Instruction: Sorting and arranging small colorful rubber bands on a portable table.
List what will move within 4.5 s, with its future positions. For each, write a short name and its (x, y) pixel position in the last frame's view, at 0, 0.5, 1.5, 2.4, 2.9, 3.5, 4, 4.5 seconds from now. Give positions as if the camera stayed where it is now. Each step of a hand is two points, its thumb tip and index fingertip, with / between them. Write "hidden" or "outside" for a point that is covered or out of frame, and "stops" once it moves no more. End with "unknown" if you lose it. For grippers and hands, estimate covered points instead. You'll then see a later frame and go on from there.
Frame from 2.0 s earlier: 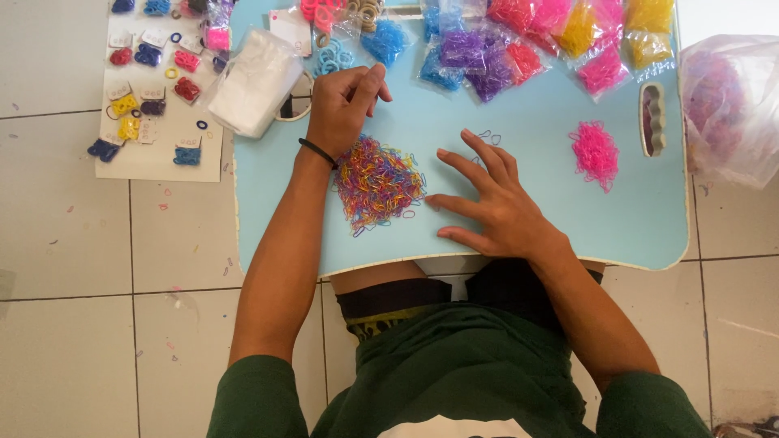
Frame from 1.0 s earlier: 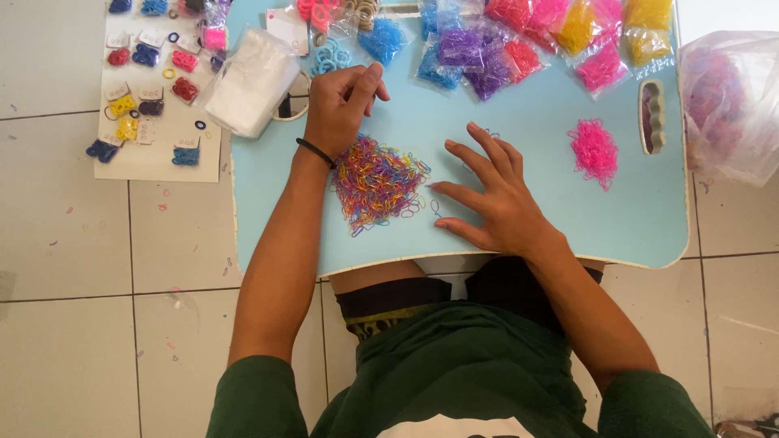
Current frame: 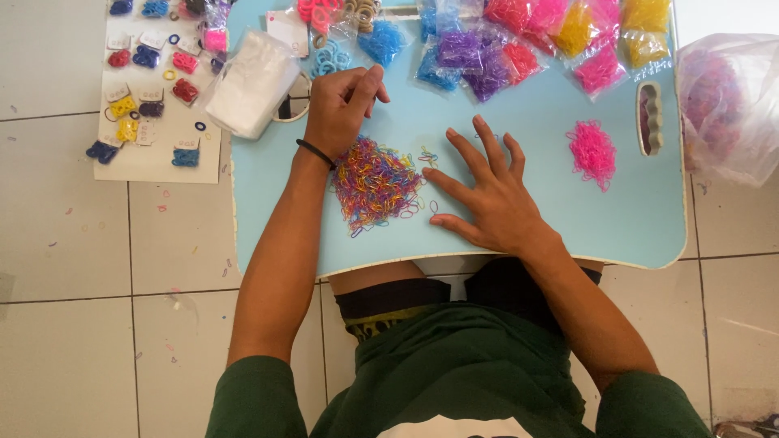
small bunch of mixed rubber bands: (427, 156) (427, 156) (427, 156) (427, 156) (427, 156) (421, 191) (415, 221) (449, 227)
left hand: (379, 71)/(384, 106) (378, 70)/(383, 107) (443, 145)/(438, 129) (437, 128)/(430, 125) (386, 72)/(392, 87) (380, 74)/(386, 96) (383, 83)/(385, 104) (393, 92)/(386, 113)
right hand: (430, 220)/(427, 168) (430, 224)/(428, 187) (435, 200)/(446, 165) (484, 157)/(488, 158) (457, 188)/(454, 179) (434, 174)/(408, 161) (424, 225)/(421, 195) (466, 224)/(471, 207)

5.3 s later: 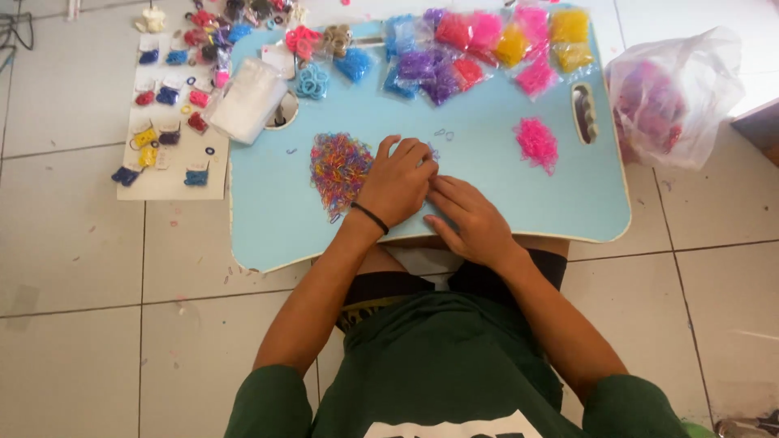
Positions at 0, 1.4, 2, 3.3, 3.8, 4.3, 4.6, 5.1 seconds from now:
left hand: (425, 171)/(430, 165) (405, 221)/(413, 202) (400, 218)/(409, 199) (394, 222)/(406, 198) (396, 224)/(409, 199) (397, 222)/(409, 197) (400, 223)/(413, 198) (344, 218)/(358, 191)
right hand: (423, 213)/(425, 189) (472, 202)/(470, 197) (431, 215)/(421, 193) (426, 196)/(415, 194) (428, 169)/(425, 167) (427, 196)/(420, 191) (444, 200)/(443, 200) (405, 231)/(397, 209)

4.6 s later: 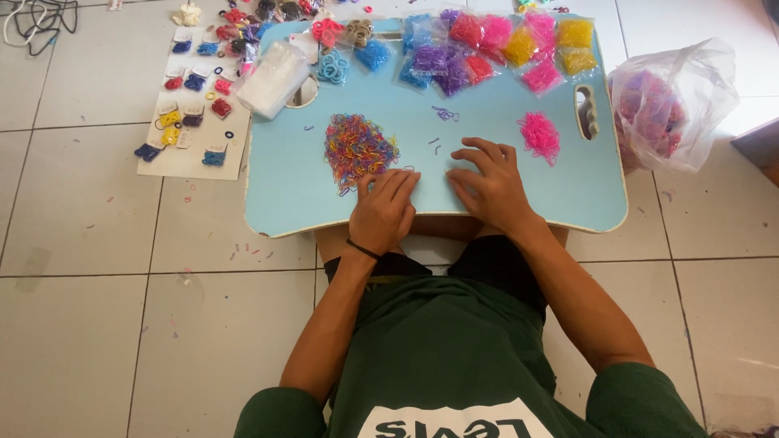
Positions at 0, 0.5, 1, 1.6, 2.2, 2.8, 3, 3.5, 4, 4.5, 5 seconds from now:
small clump of colorful rubber bands: hidden hidden hidden (405, 172) (422, 174) (439, 173) stops
left hand: (406, 198)/(421, 174) (355, 181)/(369, 155) (338, 150)/(339, 132) (395, 181)/(404, 160) (399, 181)/(404, 162) (425, 179)/(428, 159) (428, 184)/(436, 161) (425, 180)/(429, 158) (425, 181)/(428, 162) (423, 182)/(425, 161) (423, 179)/(424, 157)
right hand: (450, 178)/(449, 178) (411, 202)/(405, 182) (390, 191)/(384, 167) (416, 210)/(408, 190) (436, 202)/(433, 185) (442, 199)/(440, 182) (440, 202)/(438, 184) (435, 202)/(439, 168) (429, 213)/(430, 170) (432, 210)/(436, 173) (437, 200)/(446, 175)

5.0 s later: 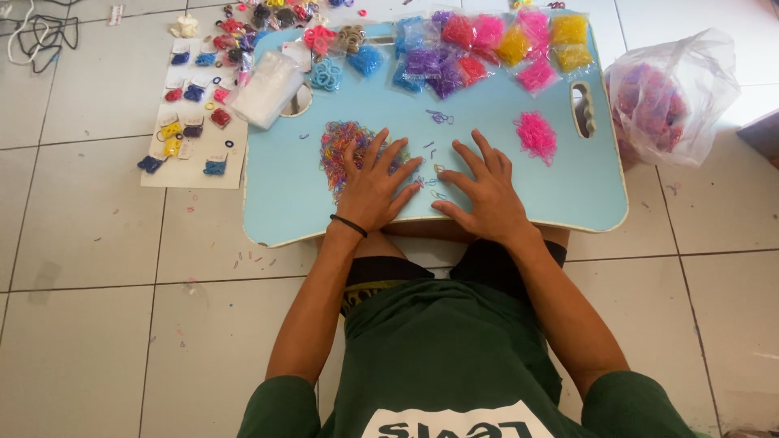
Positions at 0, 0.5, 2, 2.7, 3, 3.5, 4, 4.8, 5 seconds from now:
small clump of colorful rubber bands: (433, 181) (431, 176) (485, 174) (485, 174) (485, 174) hidden hidden hidden hidden
left hand: (419, 183)/(419, 161) (418, 183)/(418, 164) (388, 164)/(396, 153) (382, 161)/(390, 152) (383, 162)/(389, 156) (408, 181)/(409, 176) (413, 185)/(415, 184) (418, 196)/(423, 188) (415, 195)/(425, 181)
right hand: (433, 203)/(442, 178) (429, 190)/(430, 166) (420, 189)/(414, 173) (428, 195)/(424, 191) (419, 192)/(412, 184) (431, 185)/(427, 179) (429, 189)/(429, 189) (440, 169)/(439, 151) (437, 171)/(437, 157)

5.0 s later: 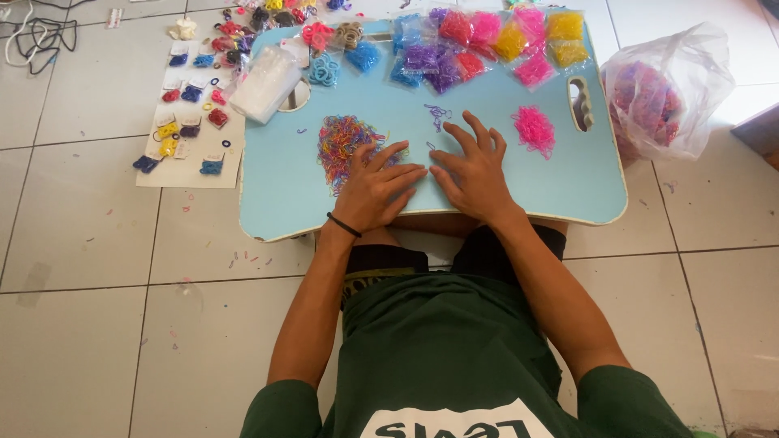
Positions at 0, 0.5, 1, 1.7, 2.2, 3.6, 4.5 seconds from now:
left hand: (413, 188)/(423, 174) (392, 165)/(399, 154) (394, 168)/(406, 156) (396, 172)/(408, 167) (401, 181)/(416, 173) (386, 171)/(400, 162) (405, 182)/(420, 168)
right hand: (435, 163)/(435, 151) (429, 175)/(431, 166) (417, 184)/(422, 157) (431, 177)/(433, 170) (447, 178)/(429, 172) (429, 184)/(426, 171) (450, 179)/(427, 172)

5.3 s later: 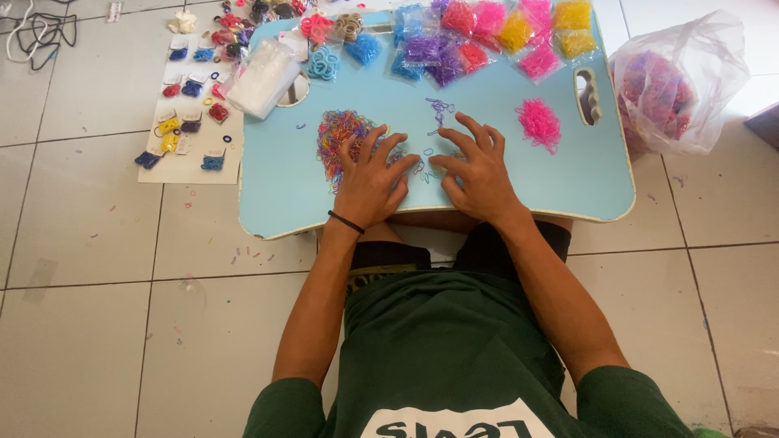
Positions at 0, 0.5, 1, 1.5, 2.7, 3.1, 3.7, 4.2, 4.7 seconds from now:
left hand: (403, 175)/(417, 160) (410, 176)/(418, 158) (423, 179)/(426, 154) (423, 180)/(428, 154) (388, 161)/(400, 155) (389, 162)/(398, 161) stops
right hand: (451, 173)/(429, 165) (458, 164)/(440, 155) (457, 167)/(436, 155) (458, 165)/(437, 153) (421, 187)/(420, 168) (417, 195)/(418, 172) (419, 195)/(421, 174) (410, 195)/(414, 159) (410, 207)/(409, 167)

